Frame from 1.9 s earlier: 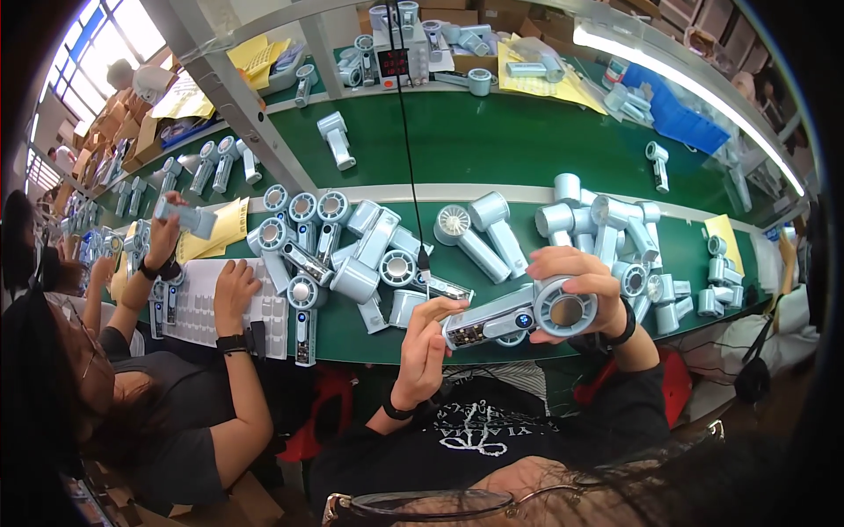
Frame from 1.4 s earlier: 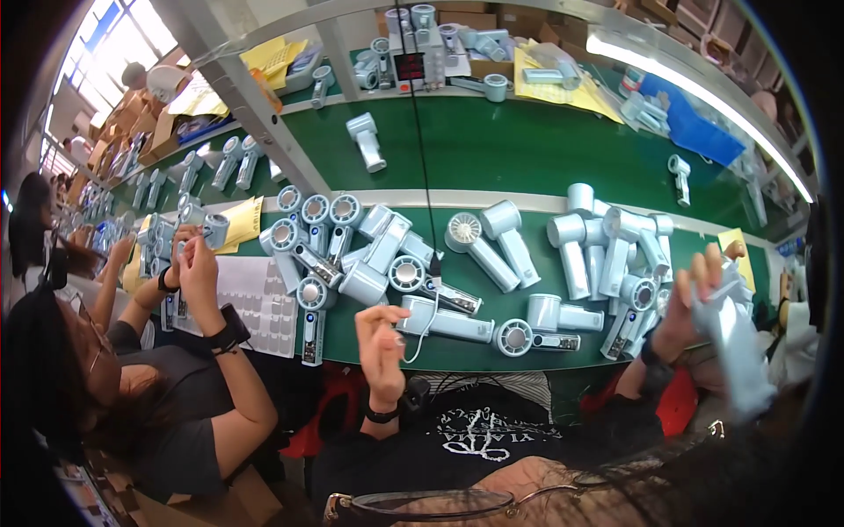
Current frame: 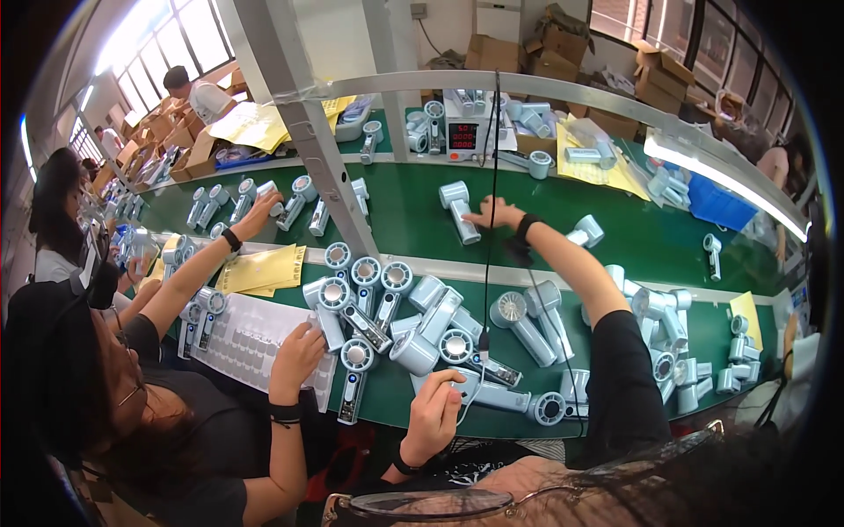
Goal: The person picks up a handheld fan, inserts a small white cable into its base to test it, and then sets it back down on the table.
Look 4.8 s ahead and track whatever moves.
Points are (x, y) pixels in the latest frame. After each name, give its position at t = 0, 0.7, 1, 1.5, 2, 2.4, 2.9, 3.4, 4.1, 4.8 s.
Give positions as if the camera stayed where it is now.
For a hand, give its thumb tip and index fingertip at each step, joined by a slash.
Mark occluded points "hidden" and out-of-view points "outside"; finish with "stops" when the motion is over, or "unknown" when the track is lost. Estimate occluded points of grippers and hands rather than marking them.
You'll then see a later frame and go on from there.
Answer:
light blue handheld fan: (459, 211) (561, 281) (633, 341) (625, 352) (633, 347) (625, 365) (616, 382) (729, 402) (595, 247) (605, 243)
light blue handheld fan: (359, 195) (359, 195) (359, 195) (359, 195) (359, 195) (359, 195) (359, 195) (359, 195) (359, 195) (495, 214)
small white cable: (472, 395) (489, 379) (515, 395) (525, 398) (531, 380) (529, 374) (528, 368) (514, 397) (485, 398) (484, 390)
left hand: (454, 389)/(456, 398) (498, 409)/(499, 414) (565, 410)/(566, 411) (572, 399)/(572, 399) (567, 398)/(567, 402) (552, 402)/(553, 412) (540, 393)/(535, 406) (470, 394)/(478, 410) (468, 387)/(463, 401) (466, 385)/(461, 398)
right hand: (462, 220)/(483, 210) (558, 315)/(553, 283) (613, 360)/(591, 328) (594, 368)/(583, 339) (593, 378)/(598, 335) (622, 390)/(629, 323) (603, 409)/(635, 354) (743, 395)/(741, 326) (606, 221)/(609, 190) (503, 231)/(513, 213)

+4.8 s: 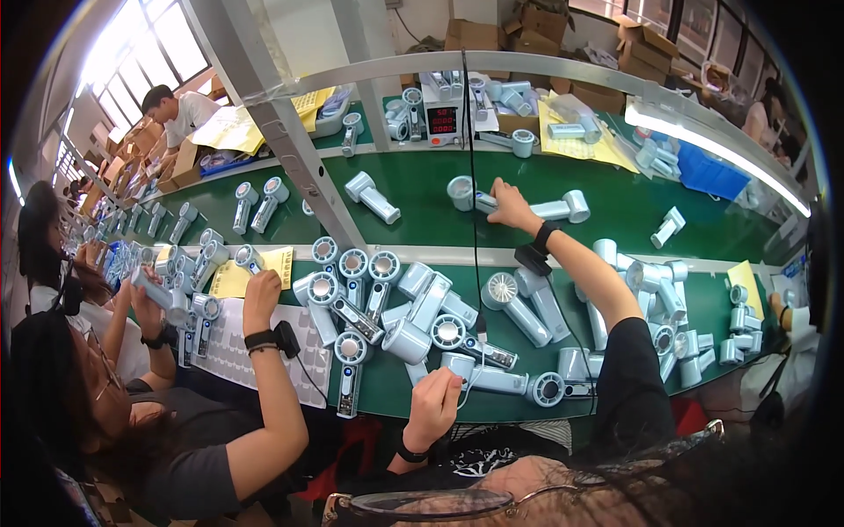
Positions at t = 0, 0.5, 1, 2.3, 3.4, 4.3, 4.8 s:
light blue handheld fan: (475, 198) (572, 267) (601, 331) (603, 333) (740, 389) (577, 211) (657, 242)
small white cable: (472, 379) (490, 361) (510, 373) (507, 357) (505, 369) (490, 366) (475, 358)
left hand: (452, 376)/(450, 389) (500, 388)/(501, 391) (560, 383)/(559, 382) (539, 377)/(537, 382) (473, 380)/(480, 396) (477, 380)/(477, 389) (455, 366)/(456, 376)
right hand: (486, 214)/(495, 196) (564, 294)/(553, 277) (583, 335)/(558, 319) (562, 369)/(571, 324) (751, 394)/(751, 323) (580, 192)/(599, 179) (491, 228)/(517, 195)

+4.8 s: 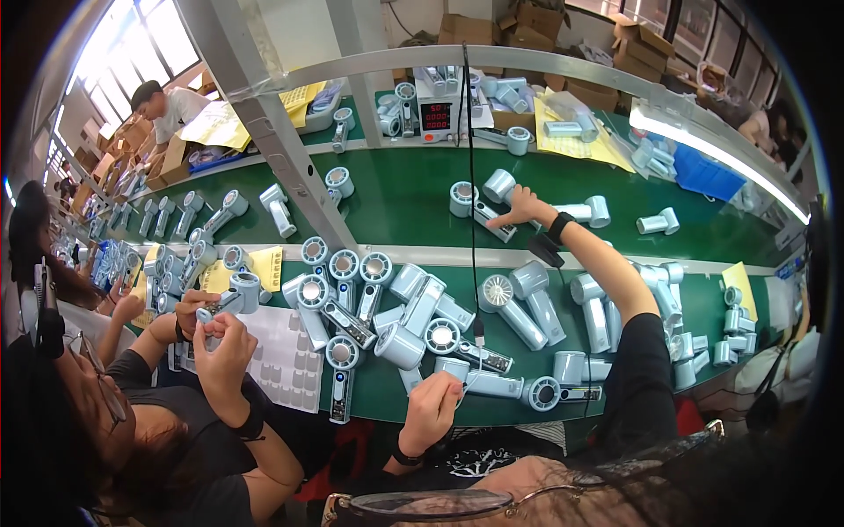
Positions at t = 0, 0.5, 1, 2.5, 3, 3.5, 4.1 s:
light blue handheld fan: (480, 211) (474, 238) (467, 270) stops
light blue handheld fan: (506, 191) (491, 218) (522, 236) (635, 348) (623, 353) (616, 366) (607, 365)
small white cable: (475, 372) (484, 374) (494, 376) (544, 364) (539, 364) (534, 365) (539, 360)
right hand: (489, 230)/(516, 195) (506, 257)/(498, 217) (521, 258)/(517, 214) (599, 358)/(595, 333) (592, 371)/(592, 335) (596, 391)/(598, 354) (592, 396)/(581, 333)

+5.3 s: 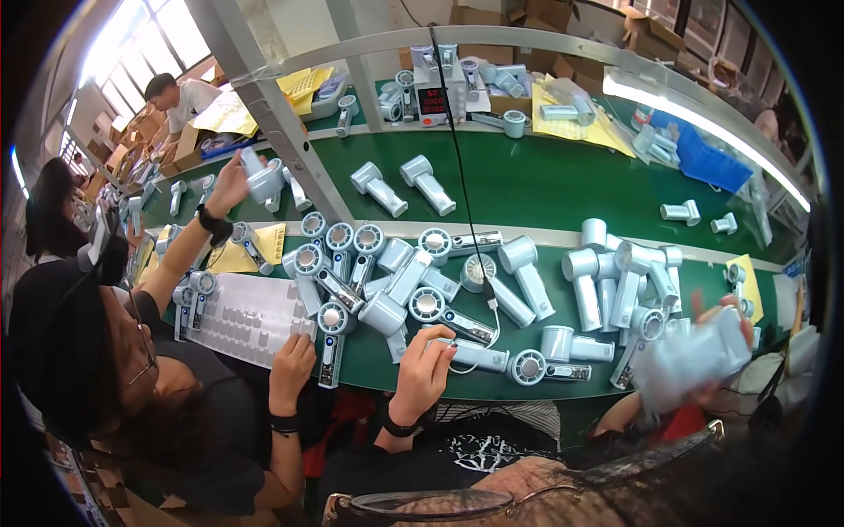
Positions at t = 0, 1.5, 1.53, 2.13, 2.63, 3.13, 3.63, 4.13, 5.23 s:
light blue handheld fan: (692, 356) (577, 195) stops
light blue handheld fan: (427, 183) (488, 113) (495, 113) (597, 289) (563, 299) (563, 286) (524, 279) (454, 268) (526, 321)
light blue handheld fan: (378, 188) (378, 188) (378, 188) (378, 188) (378, 188) (378, 188) (378, 188) (508, 186) (527, 230)
small white cable: (485, 348) (468, 325) (468, 326) (508, 334) (511, 326) (508, 318) (492, 360) (478, 346) (492, 314)
left hand: (451, 347)/(449, 353) (438, 333)/(438, 337) (439, 336)/(440, 339) (525, 379)/(529, 385) (532, 356)/(531, 359) (521, 345)/(516, 349) (491, 335)/(490, 337) (432, 327)/(437, 341) (468, 357)/(467, 366)
right hand: (703, 369)/(750, 307) (519, 157)/(528, 125) (528, 158)/(537, 127) (587, 312)/(578, 282) (574, 302)/(549, 287) (563, 299)/(549, 279) (520, 299)/(517, 268) (519, 208)/(527, 194) (530, 347)/(550, 284)

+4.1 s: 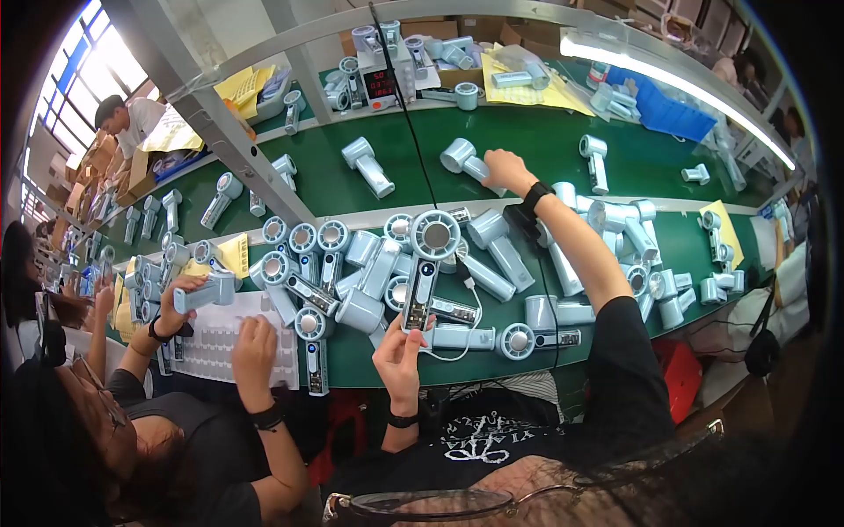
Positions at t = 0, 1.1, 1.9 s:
light blue handheld fan: (427, 263) (517, 314) (726, 319)
light blue handheld fan: (471, 163) (505, 215) (505, 215)
small white cable: (467, 343) (477, 309) (478, 334)
left hand: (415, 331)/(423, 344) (461, 359)/(459, 366) (452, 345)/(450, 351)
right hand: (485, 185)/(491, 169) (526, 341)/(540, 274) (737, 305)/(747, 229)

